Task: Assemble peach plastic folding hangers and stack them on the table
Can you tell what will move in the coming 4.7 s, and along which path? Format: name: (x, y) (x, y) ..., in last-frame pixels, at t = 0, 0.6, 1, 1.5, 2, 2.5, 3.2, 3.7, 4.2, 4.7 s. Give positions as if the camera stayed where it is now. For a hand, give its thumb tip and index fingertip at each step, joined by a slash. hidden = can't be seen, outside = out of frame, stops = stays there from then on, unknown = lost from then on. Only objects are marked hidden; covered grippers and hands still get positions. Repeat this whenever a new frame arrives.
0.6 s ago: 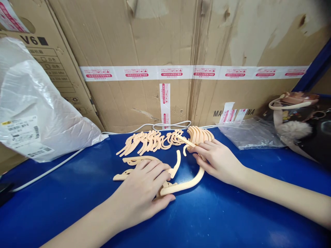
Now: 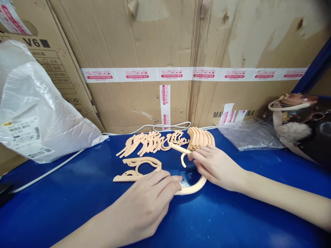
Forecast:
peach folding hanger: (192, 172) (193, 207) (208, 225) (188, 228) (176, 196) (178, 203) (179, 193) (181, 177) (182, 176) (183, 178)
peach hanger end piece: (172, 177) (168, 187) (157, 199) (200, 145) (223, 166) (204, 163) (198, 164) (200, 167) (201, 169) (203, 172)
left hand: (168, 194)/(183, 190) (187, 223)/(187, 211) (194, 234)/(189, 239) (184, 197)/(182, 192) (173, 167)/(176, 165) outside/(191, 213) (190, 219)/(184, 206) (187, 187)/(184, 191) (188, 185)/(183, 192) (188, 189)/(191, 186)
right hand: (197, 162)/(191, 164) (193, 195)/(194, 198) (173, 194)/(168, 183) (214, 137)/(216, 141) (209, 159)/(209, 164) (205, 163)/(204, 172) (198, 164)/(199, 169) (201, 168)/(209, 179) (202, 165)/(210, 178) (202, 176)/(207, 181)

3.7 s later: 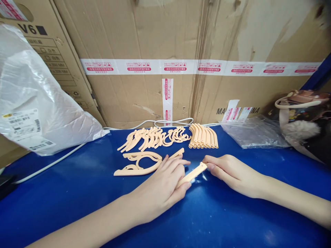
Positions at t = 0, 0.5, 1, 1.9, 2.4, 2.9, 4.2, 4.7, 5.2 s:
peach folding hanger: (184, 174) (185, 172) (185, 175) (187, 178) (190, 180) (187, 192) (192, 187) (200, 190) (197, 183)
peach hanger end piece: (203, 163) (204, 166) (206, 169) (213, 175) (220, 180) (211, 184) (200, 166) (186, 196) (182, 189)
left hand: (189, 184)/(186, 187) (191, 182)/(185, 189) (190, 186)/(193, 182) (190, 191)/(190, 191) (189, 185)/(188, 192) (177, 178)/(191, 175) (171, 176)/(188, 171) (192, 213)/(196, 169) (191, 203)/(193, 169)
right hand: (205, 165)/(212, 176) (205, 162)/(213, 175) (205, 172)/(210, 178) (207, 178)/(208, 177) (209, 185)/(212, 184) (225, 203)/(219, 209) (209, 172)/(204, 175) (206, 180)/(195, 174) (205, 166)/(209, 173)

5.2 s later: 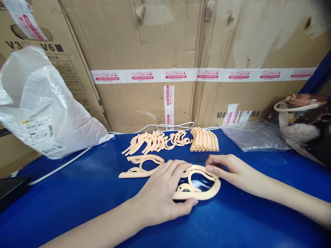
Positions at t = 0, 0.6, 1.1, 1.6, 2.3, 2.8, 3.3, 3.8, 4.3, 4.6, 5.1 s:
peach folding hanger: (198, 183) (197, 174) (196, 175) (175, 161) (143, 162) stops
peach hanger end piece: (184, 189) (184, 183) (184, 182) hidden hidden hidden hidden hidden hidden hidden hidden
left hand: (193, 201)/(194, 170) (200, 203)/(191, 160) (199, 202)/(191, 159) (171, 178)/(176, 150) (135, 171)/(146, 151) (137, 173)/(149, 155) (138, 177)/(143, 151) (135, 177)/(139, 153) stops
right hand: (205, 167)/(209, 175) (207, 165)/(214, 176) (205, 168)/(214, 179) (207, 157)/(201, 173) (200, 171)/(198, 178) stops

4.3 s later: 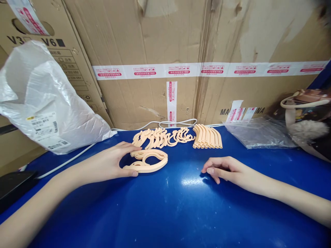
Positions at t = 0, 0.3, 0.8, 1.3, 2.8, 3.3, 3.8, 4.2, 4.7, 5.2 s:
curved peach hanger arm: (219, 136) (219, 136) (219, 136) (219, 136) (222, 134) (211, 157) (193, 197) (191, 198) (190, 199) (190, 194)
curved peach hanger arm: (216, 136) (216, 136) (216, 136) (216, 136) (219, 135) (208, 155) (190, 189) (188, 191) (187, 192) (187, 186)
left hand: (140, 173)/(143, 149) (139, 173)/(143, 149) (139, 173)/(143, 148) (137, 171)/(143, 145) (131, 169)/(141, 144) (131, 168)/(142, 144) (130, 168)/(139, 144) (131, 168)/(139, 143) (132, 171)/(141, 143) (180, 199)/(170, 190)
right hand: (206, 169)/(202, 175) (206, 169)/(202, 176) (206, 169)/(202, 175) (206, 170)/(202, 175) (224, 142)/(228, 141) unknown

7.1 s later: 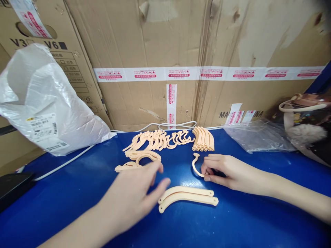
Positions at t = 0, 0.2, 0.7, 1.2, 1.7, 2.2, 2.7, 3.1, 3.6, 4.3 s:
peach hanger hook: (195, 169) (196, 169) (196, 168) (197, 167) (204, 169) (203, 171) stops
peach hanger end piece: (131, 144) (130, 143) (128, 141) (127, 132) (180, 151) (177, 155) (178, 163) (178, 165) (178, 164) (181, 163)
left hand: (166, 178)/(161, 177) (135, 134)/(133, 138) (140, 137)/(137, 135) (135, 124)/(133, 121) (179, 154)/(183, 134) (176, 159)/(177, 148) (173, 167)/(170, 172) (168, 172)/(173, 173) (176, 179)/(177, 169) (177, 183)/(180, 167)
right hand: (205, 176)/(206, 179) (207, 176)/(207, 180) (210, 176)/(210, 179) (211, 171)/(210, 174) (183, 152)/(181, 145) (187, 152)/(191, 150) (182, 162)/(180, 159) (180, 163)/(180, 162) (181, 161)/(182, 157) (190, 156)/(187, 151)

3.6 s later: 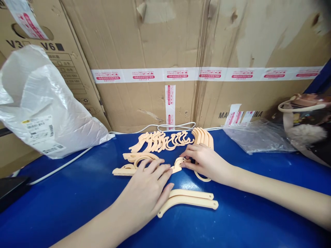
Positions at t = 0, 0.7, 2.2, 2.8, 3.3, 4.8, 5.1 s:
curved peach hanger arm: (187, 200) (187, 200) (187, 200) (187, 200) (188, 200) (207, 206) (215, 194)
peach hanger hook: (200, 177) (200, 176) (204, 180) (204, 179) (204, 179) (196, 159) (197, 157)
left hand: (174, 183)/(175, 172) (176, 187)/(179, 170) (179, 190)/(180, 169) (177, 185)/(179, 167) (174, 205)/(168, 206) (190, 204)/(186, 206) (193, 189)/(183, 192)
right hand: (180, 163)/(181, 160) (189, 159)/(185, 154) (192, 166)/(198, 166) unknown

